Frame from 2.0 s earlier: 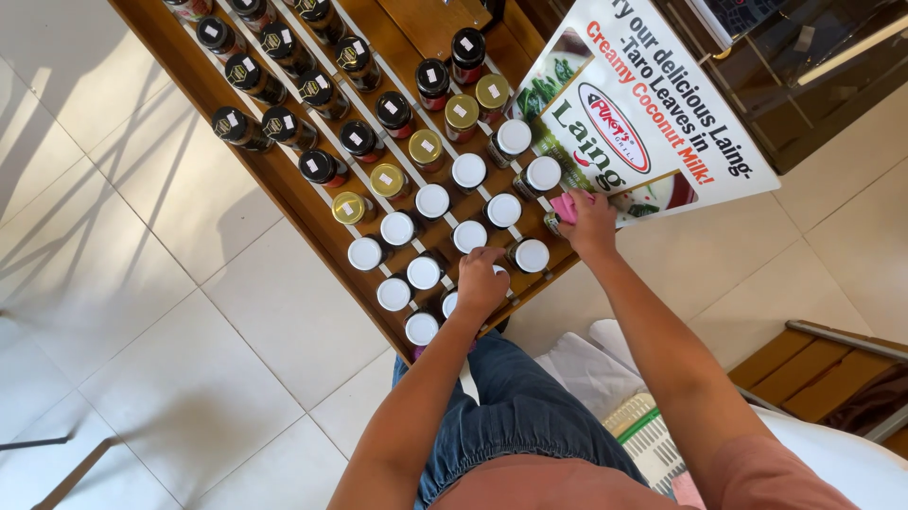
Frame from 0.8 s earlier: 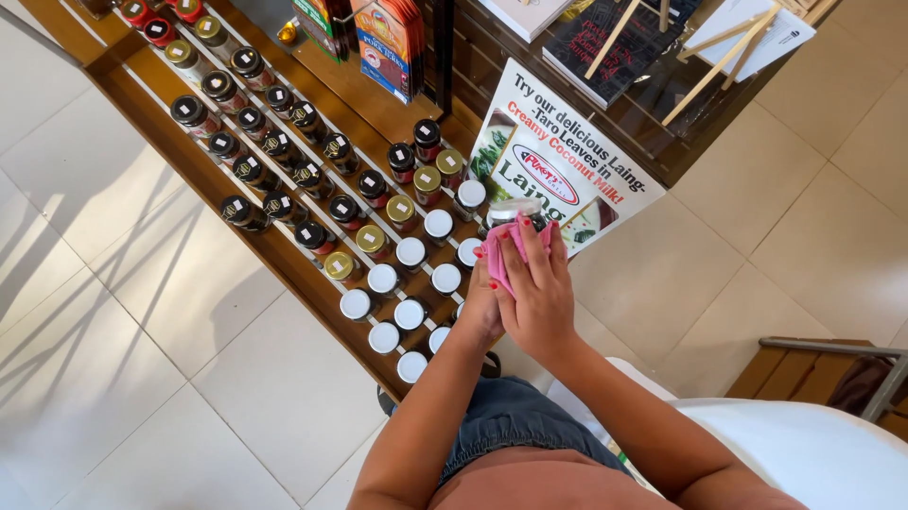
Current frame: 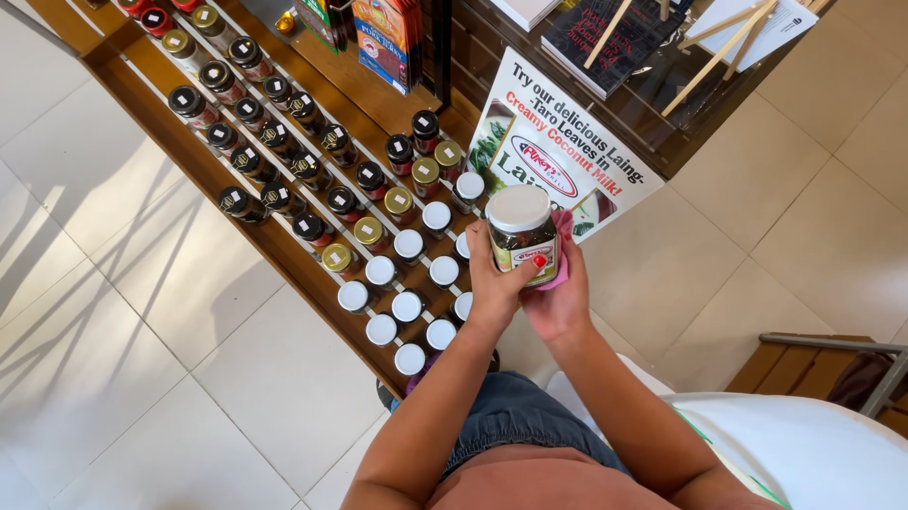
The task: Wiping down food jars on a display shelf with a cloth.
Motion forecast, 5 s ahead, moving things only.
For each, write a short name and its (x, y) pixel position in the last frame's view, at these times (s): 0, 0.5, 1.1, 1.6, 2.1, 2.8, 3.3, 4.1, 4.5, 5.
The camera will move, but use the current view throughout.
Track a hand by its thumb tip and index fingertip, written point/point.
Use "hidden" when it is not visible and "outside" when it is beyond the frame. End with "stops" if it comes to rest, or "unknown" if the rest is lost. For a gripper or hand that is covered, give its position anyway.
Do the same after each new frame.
pink cloth: (559, 255) (559, 282) (541, 223) (546, 230) (538, 225) (530, 227) (536, 216) (496, 200) (510, 182) (456, 176)
white-lidded Laing jar: (522, 237) (517, 231) (532, 258) (537, 254) (530, 238) stops
white-lidded Laing jar: (500, 207) (500, 207) (500, 207) (500, 207) (500, 207) (500, 207) (500, 207) (492, 204) (486, 207) (422, 258)
left hand: (539, 261)/(509, 224) (542, 256)/(512, 214) (538, 276)/(533, 231) (517, 268)/(508, 244) (476, 290)/(474, 265) (476, 286)/(474, 270) (473, 285)/(476, 271) (463, 280)/(467, 273) (468, 255)/(459, 237) (441, 283)/(448, 238)
right hand: (570, 239)/(540, 222) (575, 263)/(549, 244) (541, 252)/(530, 204) (543, 258)/(542, 218) (530, 246)/(541, 210) (527, 247)/(537, 212) (535, 228)/(541, 210) (503, 218)/(494, 187) (514, 205)/(496, 175) (448, 207)/(426, 184)

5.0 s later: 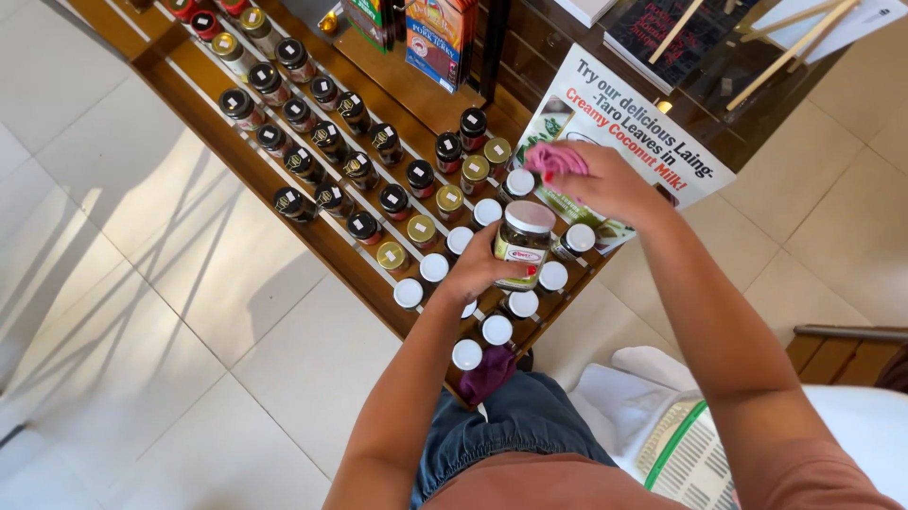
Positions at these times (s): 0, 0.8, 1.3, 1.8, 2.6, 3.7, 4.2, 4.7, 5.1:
pink cloth: (555, 162) (515, 205) (504, 203) (518, 237) (551, 203) (572, 187) (564, 189) (558, 185) (531, 230)
white-lidded Laing jar: (522, 244) (478, 223) (465, 185) (483, 186) (528, 246) (571, 195) (563, 196) (569, 188) (569, 188)
left hand: (528, 270)/(527, 226) (487, 231)/(477, 197) (475, 199)/(465, 169) (514, 216)/(481, 166) (528, 272)/(492, 182) (527, 245)/(520, 228) (512, 253)/(507, 240) (509, 260)/(507, 248) (500, 269)/(502, 254)
right hand: (545, 193)/(521, 171) (529, 199)/(505, 180) (491, 212)/(509, 171) (535, 216)/(515, 193) (554, 182)/(527, 179) (569, 206)/(573, 175) (562, 209)/(568, 177) (558, 195)/(561, 172) (535, 244)/(521, 214)

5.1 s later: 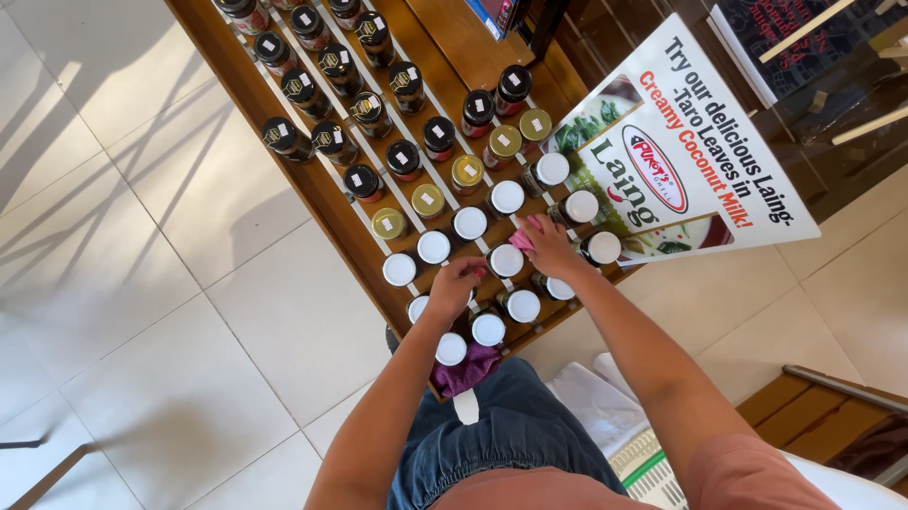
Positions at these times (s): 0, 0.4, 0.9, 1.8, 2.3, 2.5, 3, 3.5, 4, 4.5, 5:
pink cloth: (524, 238) (525, 236) (556, 255) (470, 255) (535, 264) (553, 274) (540, 298) (567, 320) (561, 248) (576, 262) (558, 245)
white-lidded Laing jar: (536, 238) (537, 236) (535, 281) (472, 250) (486, 255) (513, 257) (533, 256) (520, 255) (546, 296) (556, 273) (550, 254)
left hand: (477, 279)/(484, 263) (476, 275)/(481, 263) (517, 295)/(513, 239) (455, 221)/(502, 217) (494, 266)/(506, 217) (514, 274)/(518, 215) (551, 290)/(525, 207) (536, 279)/(524, 222) (556, 312)/(569, 252) (551, 301)/(578, 251) (504, 265)/(510, 240)
right hand: (525, 254)/(517, 219) (532, 259)/(522, 226) (567, 277)/(546, 234) (475, 275)/(510, 225) (532, 270)/(554, 221) (568, 256)/(551, 215) (563, 272)/(543, 237) (580, 324)/(582, 288) (579, 251)/(585, 221) (573, 298)/(569, 242) (552, 267)/(564, 228)

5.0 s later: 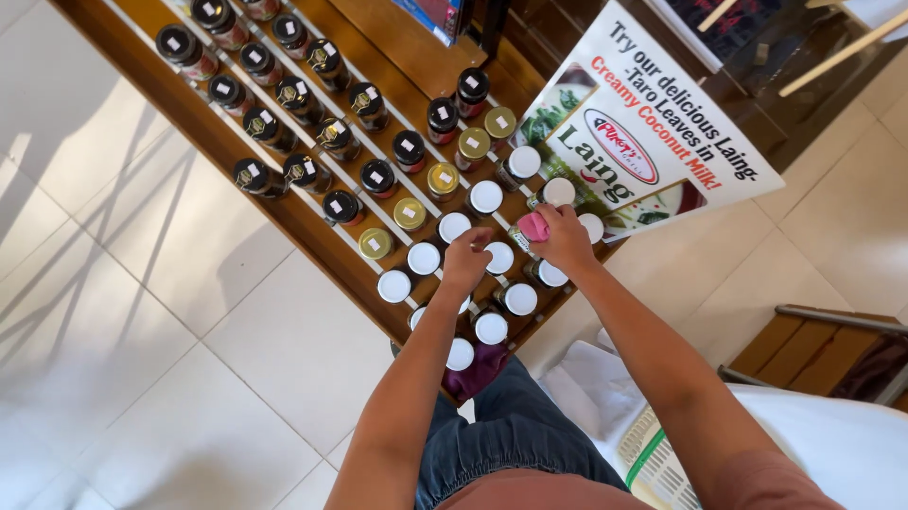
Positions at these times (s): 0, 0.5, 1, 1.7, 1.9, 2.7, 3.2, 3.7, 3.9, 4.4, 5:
pink cloth: (533, 227) (519, 218) (521, 218) (485, 246) (496, 241) (544, 217) (507, 230) (552, 229) (550, 236) (533, 275) (517, 228)
white-lidded Laing jar: (528, 237) (517, 226) (519, 225) (534, 216) stops
white-lidded Laing jar: (498, 258) (498, 258) (498, 258) (493, 253) (487, 256) (484, 239) (488, 227) (508, 227) (508, 230) (510, 226) (511, 254)
left hand: (487, 255)/(489, 231) (473, 266)/(478, 249) (468, 268)/(473, 252) (463, 273)/(467, 259) (470, 271)/(465, 251) (486, 253)/(478, 204) (482, 210)/(495, 190) (506, 235)/(505, 183) (508, 235)/(510, 187) (529, 251)/(508, 188) (529, 286)/(536, 230)
right hand: (532, 249)/(536, 210) (523, 238)/(525, 202) (525, 236)/(523, 200) (489, 269)/(487, 235) (503, 259)/(501, 223) (546, 204)/(547, 181) (497, 249)/(510, 203) (560, 210)/(534, 183) (549, 212)/(523, 189) (554, 259)/(533, 232) (517, 246)/(513, 211)

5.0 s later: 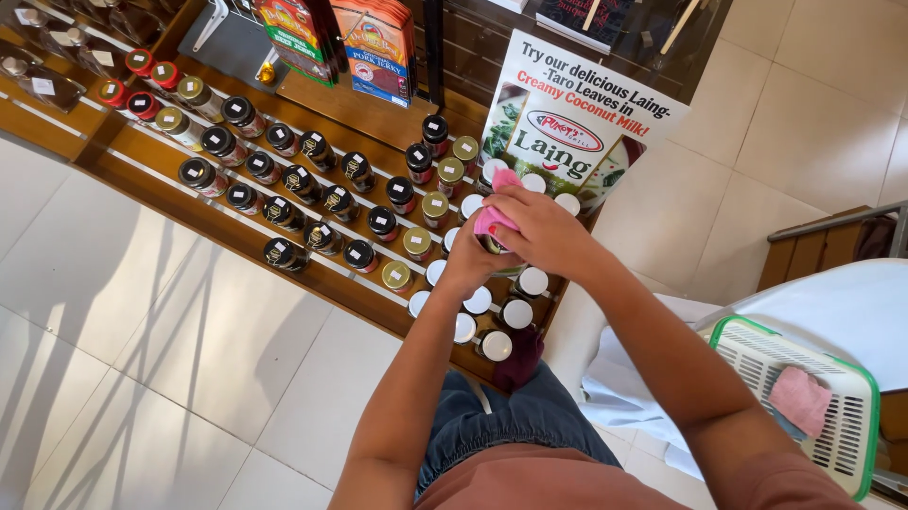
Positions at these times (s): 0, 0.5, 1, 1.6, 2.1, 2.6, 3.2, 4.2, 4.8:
pink cloth: (495, 211) (514, 227) (509, 239) (492, 251) (489, 251) (475, 267) (467, 298) (489, 240) (503, 217)
white-lidded Laing jar: (498, 235) (505, 250) (502, 255) (495, 258) (493, 257) (501, 250) stops
white-lidded Laing jar: (478, 299) (478, 299) (478, 299) (478, 299) (478, 299) (478, 299) (475, 298) (478, 279) (474, 234)
left hand: (522, 259)/(513, 214) (516, 273)/(521, 219) (479, 277)/(472, 250) (465, 285)/(464, 275) (463, 290)/(460, 283) (456, 296)/(457, 290) (449, 305)/(450, 299) (483, 304)/(492, 264) (475, 245)/(464, 217)
right hand: (499, 225)/(488, 199) (518, 259)/(505, 213) (507, 263)/(508, 225) (491, 267)/(495, 240) (487, 269)/(494, 242) (483, 277)/(475, 252) (479, 313)/(456, 290) (496, 271)/(465, 239) (526, 208)/(498, 184)

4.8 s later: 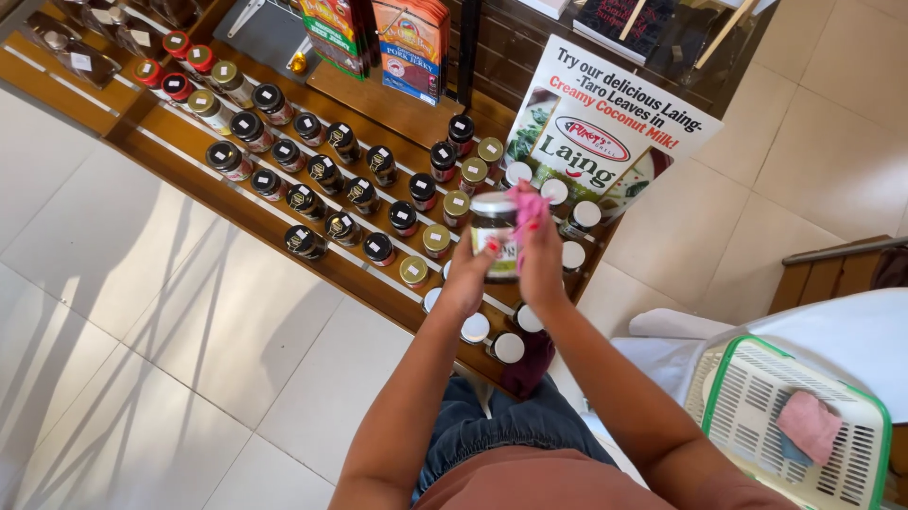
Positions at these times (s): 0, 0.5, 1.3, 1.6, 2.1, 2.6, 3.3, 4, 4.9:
pink cloth: (528, 220) (536, 188) (531, 253) (546, 219) (512, 216) (522, 262) (493, 291) (491, 290) (464, 315)
white-lidded Laing jar: (495, 235) (504, 226) (501, 203) (507, 214) (536, 268) (511, 275) (498, 298) (498, 296) (496, 290)
left hand: (496, 247)/(486, 219) (507, 245)/(499, 203) (523, 224)/(491, 190) (528, 232)/(507, 204) (531, 280)/(535, 248) (520, 300)/(517, 254) (479, 315)/(477, 300) (473, 322)/(473, 313) (459, 329)/(461, 324)
right hand: (552, 211)/(524, 187) (543, 190)/(508, 177) (547, 233)/(521, 218) (561, 211)/(545, 187) (525, 174)/(500, 206) (526, 291)/(507, 244) (497, 308)/(493, 274) (493, 307)/(492, 274) (479, 327)/(461, 300)

